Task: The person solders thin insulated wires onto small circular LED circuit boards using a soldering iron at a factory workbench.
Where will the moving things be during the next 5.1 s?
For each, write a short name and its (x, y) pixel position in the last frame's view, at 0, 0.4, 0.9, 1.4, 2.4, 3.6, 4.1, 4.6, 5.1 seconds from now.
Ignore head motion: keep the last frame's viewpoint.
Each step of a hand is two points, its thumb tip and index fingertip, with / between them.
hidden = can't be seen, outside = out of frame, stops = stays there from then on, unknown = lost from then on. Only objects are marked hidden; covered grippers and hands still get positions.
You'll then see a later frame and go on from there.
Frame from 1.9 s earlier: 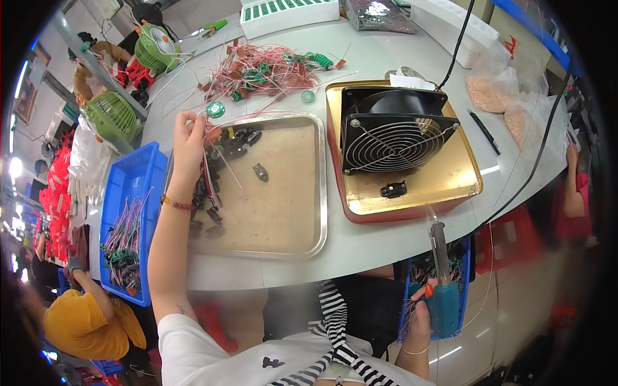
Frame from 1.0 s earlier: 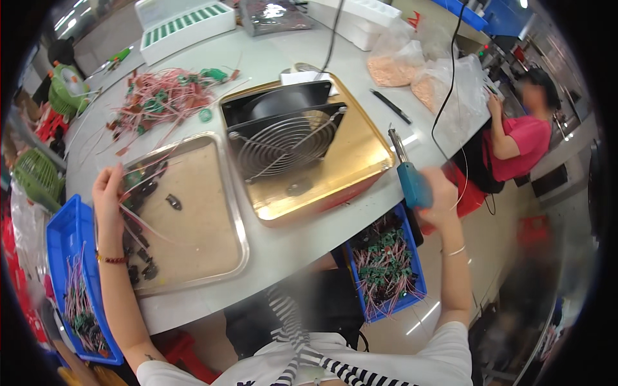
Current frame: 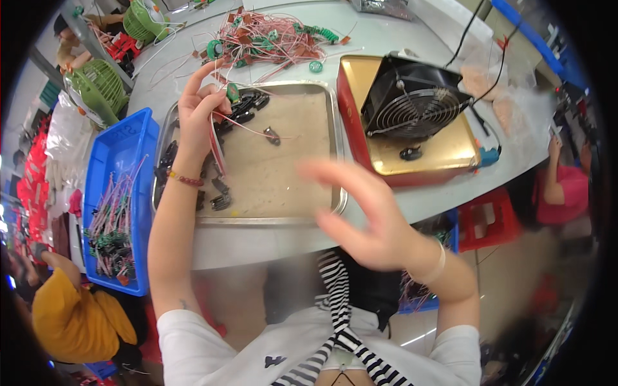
green LED board with pink wires: (228, 106) (220, 94) (218, 90) (219, 92) (229, 97) (218, 94) (225, 97) (227, 100) (229, 101)
left hand: (222, 92)/(220, 63) (208, 90)/(204, 64) (208, 81)/(200, 68) (209, 83)/(194, 71) (232, 94)/(201, 74) (211, 88)/(199, 65) (214, 84)/(197, 65) (214, 85)/(197, 66) (224, 90)/(202, 69)
right hand: (328, 218)/(314, 177) (213, 74)/(208, 88) (223, 67)/(221, 75) (225, 76)/(222, 84) (231, 74)/(229, 73) (224, 81)/(224, 76) (228, 76)/(228, 80) (228, 72)/(230, 84) (229, 83)/(229, 76)

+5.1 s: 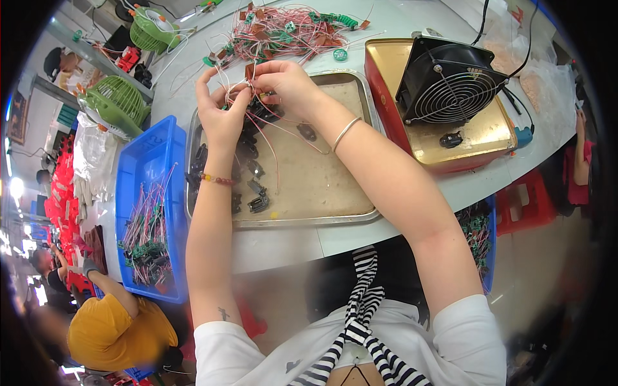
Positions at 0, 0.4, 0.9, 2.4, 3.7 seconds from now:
green LED board with pink wires: (255, 99) (256, 101) (253, 104) (303, 84) (305, 83)
left hand: (248, 88)/(221, 70) (247, 91)/(220, 74) (243, 91)/(221, 73) (224, 83)/(228, 71) (240, 96)/(234, 67)
right hand: (253, 81)/(251, 74) (248, 88)/(247, 80) (248, 89)/(248, 78) (243, 71)/(242, 67) (245, 69)/(248, 64)

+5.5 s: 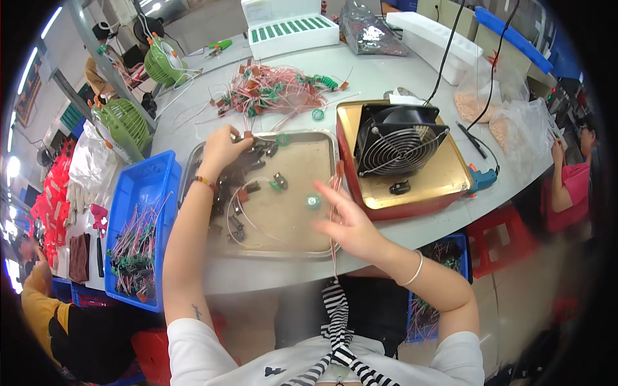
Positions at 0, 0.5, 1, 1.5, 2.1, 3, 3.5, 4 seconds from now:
large tangle of wired LED boards: (274, 92) (274, 92) (275, 90) (258, 61) (261, 46) (280, 92) (279, 93) (277, 96)
left hand: (245, 140)/(236, 137) (243, 112)/(237, 123) (228, 64)/(232, 72) outside outside (271, 94)/(263, 77) (269, 100)/(259, 84) (261, 101)/(258, 92)
right hand: (313, 227)/(314, 181) (305, 240)/(298, 206) (305, 242)/(298, 213) (286, 159)/(275, 110) (266, 19)/(271, 18) (304, 86)/(300, 78) (303, 86)/(295, 74) (314, 97)/(310, 91)

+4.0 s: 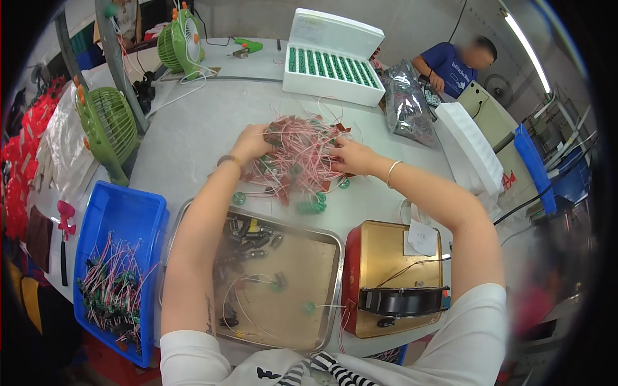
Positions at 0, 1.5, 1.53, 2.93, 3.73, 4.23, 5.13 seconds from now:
large tangle of wired LED boards: (297, 159) (262, 148) (262, 147) (226, 144) (214, 145) stops
small cluster of wired LED boards: hidden (360, 152) (360, 152) (384, 163) (367, 163) (357, 160) (357, 163)
left hand: (275, 149)/(274, 135) (229, 140)/(227, 122) (229, 140)/(227, 122) (174, 135)/(173, 123) (292, 146)/(294, 143) (344, 152)/(341, 147) (344, 147)/(342, 146)
right hand: (334, 170)/(330, 160) (388, 167)/(384, 158) (390, 169)/(386, 160) (415, 179)/(414, 173) (363, 168)/(363, 164) (354, 153)/(353, 157) (356, 148)/(357, 150)

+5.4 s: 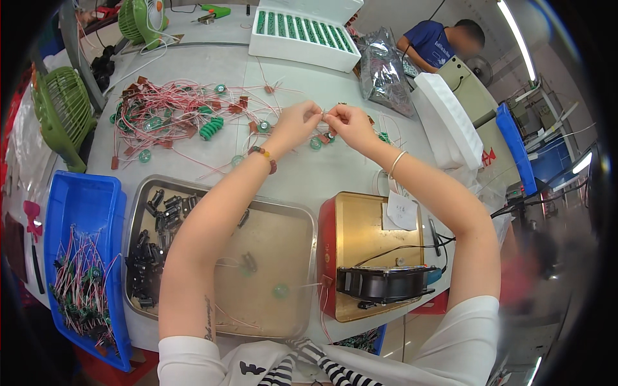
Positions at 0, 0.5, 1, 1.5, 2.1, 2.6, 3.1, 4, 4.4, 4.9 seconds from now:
large tangle of wired LED boards: (169, 114) (169, 114) (169, 114) (169, 114) (169, 114) (169, 114) (169, 114) (187, 115) (169, 114) (169, 110)
small cluster of wired LED boards: (329, 130) (330, 131) (330, 132) (332, 132) (334, 132) (334, 133) (351, 127) (343, 127) (346, 123) (346, 123)
left hand: (320, 116)/(318, 116) (325, 119)/(322, 118) (325, 117)/(327, 115) (323, 124)/(325, 122) (325, 117)/(325, 115) (329, 107)/(328, 108) (299, 70)/(299, 71) (139, 2)/outside (249, 130)/(241, 112) (227, 122)/(227, 116)
right hand: (327, 119)/(326, 122) (333, 115)/(334, 112) (333, 116)/(334, 116) (331, 119)/(335, 121) (333, 120)/(335, 121) (331, 117)/(335, 119) (350, 144)/(351, 142) (344, 120)/(346, 121) (310, 100)/(310, 102) (303, 144)/(302, 137)

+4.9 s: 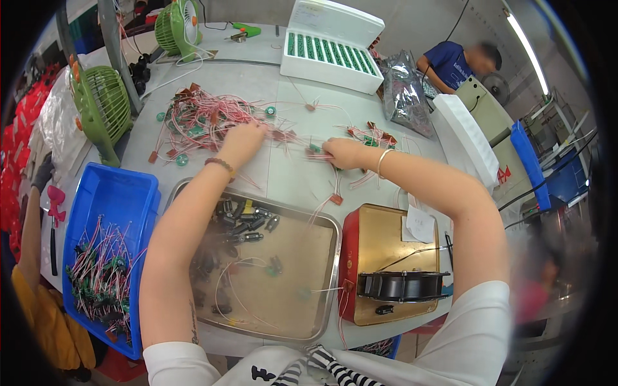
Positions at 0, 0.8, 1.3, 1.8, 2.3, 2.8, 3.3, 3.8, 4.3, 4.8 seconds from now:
large tangle of wired LED boards: (208, 120) (202, 113) (199, 114) (208, 111) (215, 107) (221, 106) (218, 107) (210, 109) stops
small cluster of wired LED boards: (372, 138) (372, 138) (372, 138) (377, 154) (376, 144) (385, 151) (364, 151) (345, 166) (300, 176) (291, 179)
left hand: (260, 136)/(260, 130) (247, 143)/(243, 131) (240, 136)/(235, 128) (238, 134)/(235, 129) (231, 132)/(228, 127) (216, 125)/(213, 118) (228, 130)/(226, 122) (270, 130)/(272, 122) (260, 120)/(263, 115) (260, 113)/(259, 115)
right hand: (330, 160)/(328, 154) (301, 142)/(295, 122) (328, 130)/(335, 127) (362, 124)/(368, 123) (383, 106)/(384, 115) (420, 106)/(421, 118) (372, 112)/(375, 122) (361, 150)/(362, 157) (264, 127)/(265, 133) (274, 117)/(271, 121)

